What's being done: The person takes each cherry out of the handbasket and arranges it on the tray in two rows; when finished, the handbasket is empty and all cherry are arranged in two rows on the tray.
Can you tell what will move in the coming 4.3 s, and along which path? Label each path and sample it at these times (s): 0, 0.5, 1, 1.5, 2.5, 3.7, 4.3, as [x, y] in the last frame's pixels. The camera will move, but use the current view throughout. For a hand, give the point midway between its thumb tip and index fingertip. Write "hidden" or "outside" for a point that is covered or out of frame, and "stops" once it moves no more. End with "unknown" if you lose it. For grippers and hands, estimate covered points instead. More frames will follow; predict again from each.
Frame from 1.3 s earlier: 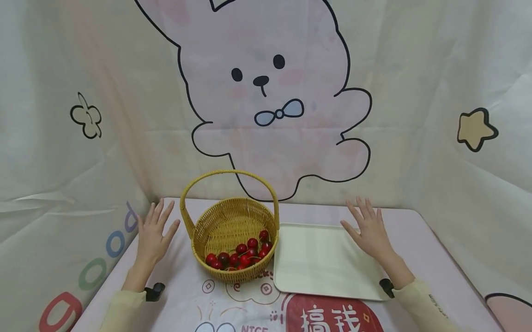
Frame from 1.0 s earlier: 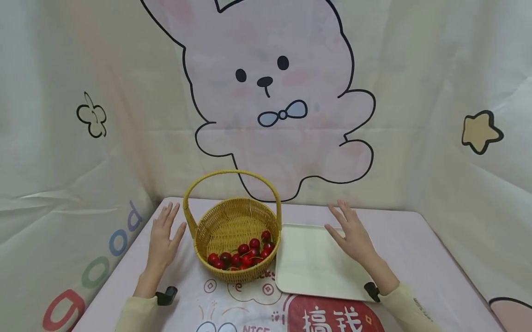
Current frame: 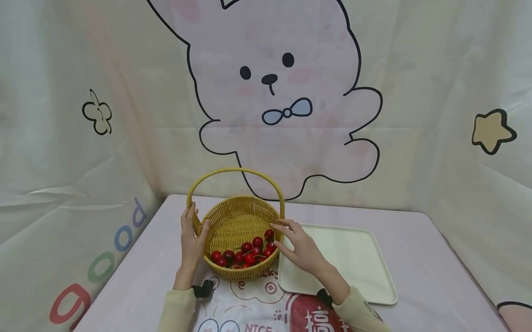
red cherry: [216, 255] [216, 255] [216, 255] [216, 255] [215, 253] [214, 249] [219, 244]
right hand: [276, 236] [254, 239] [236, 246] [224, 250] [216, 255] [214, 249] [219, 244]

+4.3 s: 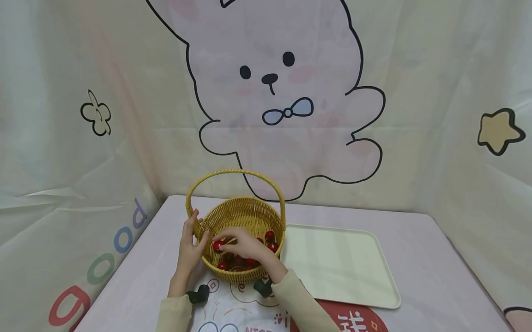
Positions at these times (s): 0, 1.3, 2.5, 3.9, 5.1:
red cherry: [218, 246] [238, 239] [277, 234] [293, 240] [292, 243]
right hand: [218, 246] [242, 239] [283, 235] [298, 239] [296, 241]

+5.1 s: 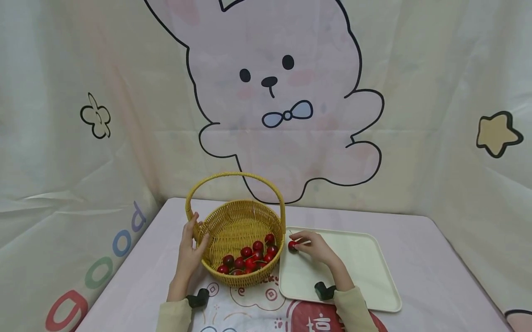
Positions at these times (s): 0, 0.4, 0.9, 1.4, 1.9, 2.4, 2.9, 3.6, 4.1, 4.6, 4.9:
right hand: [296, 244] [296, 243] [298, 239] [294, 235] [273, 245] [249, 257] [232, 263] [225, 270] [223, 272] [222, 268] [223, 262]

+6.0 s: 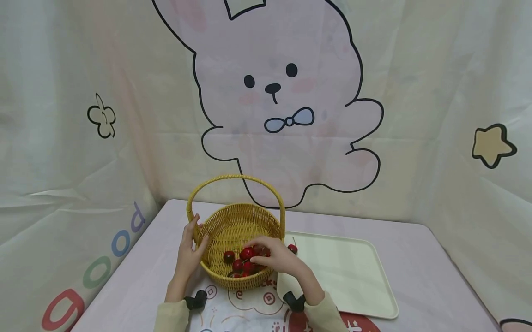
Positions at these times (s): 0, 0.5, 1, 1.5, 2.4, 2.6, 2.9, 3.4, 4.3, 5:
red cherry: [248, 253] [266, 249] [279, 246] [297, 238] [305, 244] [305, 247] stops
right hand: [250, 255] [266, 252] [281, 248] [301, 242] [309, 246] [308, 249] stops

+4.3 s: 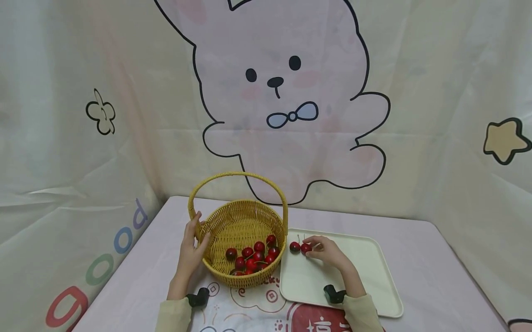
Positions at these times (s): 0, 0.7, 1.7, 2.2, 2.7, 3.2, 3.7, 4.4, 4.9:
right hand: [309, 250] [309, 249] [299, 241] [273, 249] [249, 253] [238, 253] [234, 253] stops

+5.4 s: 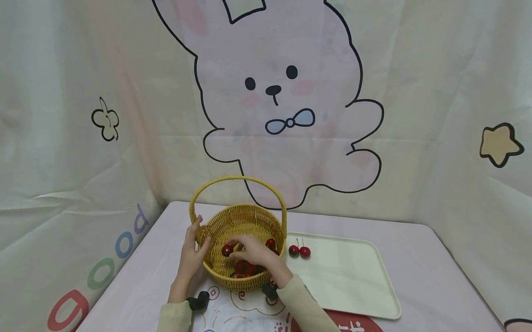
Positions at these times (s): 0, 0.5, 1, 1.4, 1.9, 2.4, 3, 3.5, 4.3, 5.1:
dark red cherry: [227, 250] [230, 247] [240, 248] [249, 251] [269, 250] [293, 243] [314, 242] [316, 248] [316, 252] [316, 253]
right hand: [229, 253] [232, 250] [241, 250] [249, 254] [270, 254] [296, 245] [318, 243] [320, 250] stops

